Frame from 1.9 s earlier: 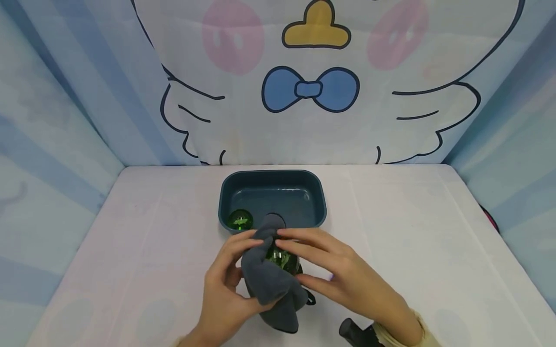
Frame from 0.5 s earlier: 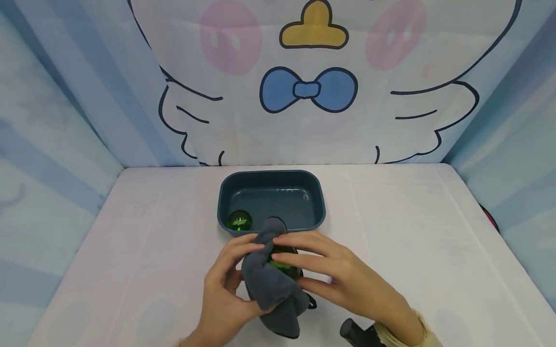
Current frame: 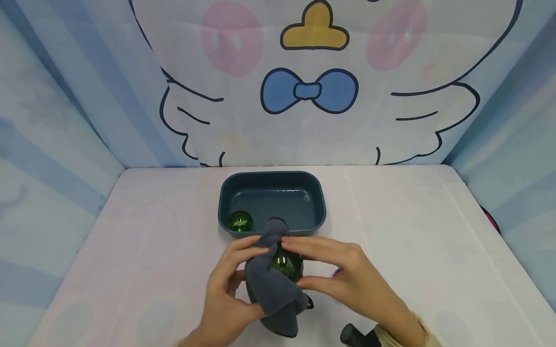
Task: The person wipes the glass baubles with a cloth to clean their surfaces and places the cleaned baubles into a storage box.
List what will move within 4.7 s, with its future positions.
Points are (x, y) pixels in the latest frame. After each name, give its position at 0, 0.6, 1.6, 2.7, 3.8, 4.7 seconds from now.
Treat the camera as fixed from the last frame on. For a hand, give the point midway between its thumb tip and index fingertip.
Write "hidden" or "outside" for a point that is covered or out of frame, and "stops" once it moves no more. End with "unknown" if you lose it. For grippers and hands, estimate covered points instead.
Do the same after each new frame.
green glass bauble: (287, 263) (282, 260) (284, 259) (282, 251) (285, 257) (284, 259)
right hand: (292, 264) (291, 268) (289, 257) (288, 251) (291, 259) (289, 265)

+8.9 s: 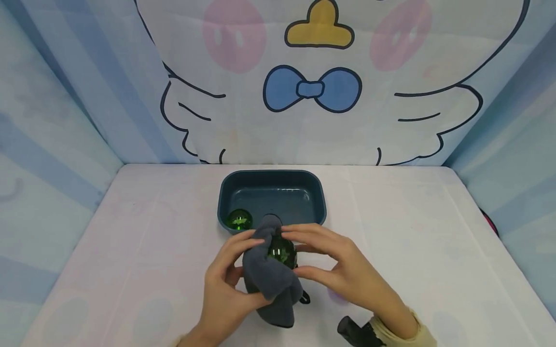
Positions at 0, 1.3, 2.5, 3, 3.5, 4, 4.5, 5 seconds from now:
right hand: (289, 254) (291, 252) (290, 257) (288, 264) (288, 254) (287, 266) (287, 252) (287, 266)

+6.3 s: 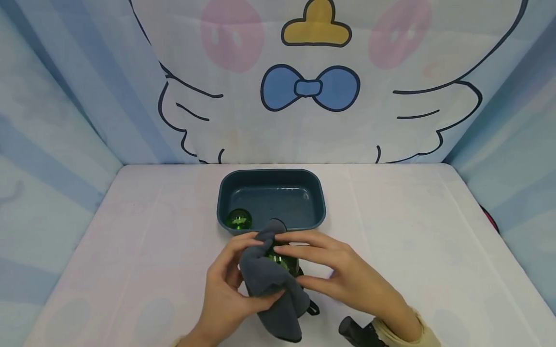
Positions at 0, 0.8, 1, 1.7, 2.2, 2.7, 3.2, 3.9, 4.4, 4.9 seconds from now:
right hand: (287, 264) (287, 258) (286, 265) (286, 252) (283, 266) (287, 254) (288, 260) (288, 253) (288, 257) (287, 258)

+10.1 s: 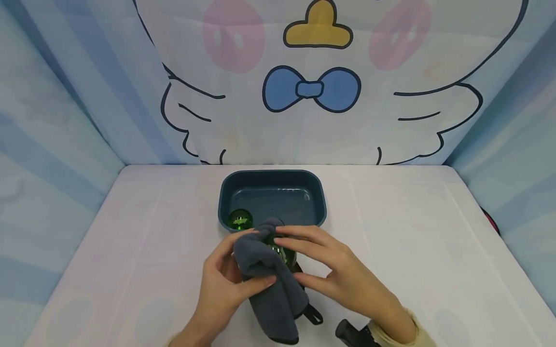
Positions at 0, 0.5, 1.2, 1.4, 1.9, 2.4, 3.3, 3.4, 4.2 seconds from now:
right hand: (287, 258) (289, 249) (286, 260) (287, 259) (287, 251) (285, 260) (289, 253) (289, 252) (289, 242)

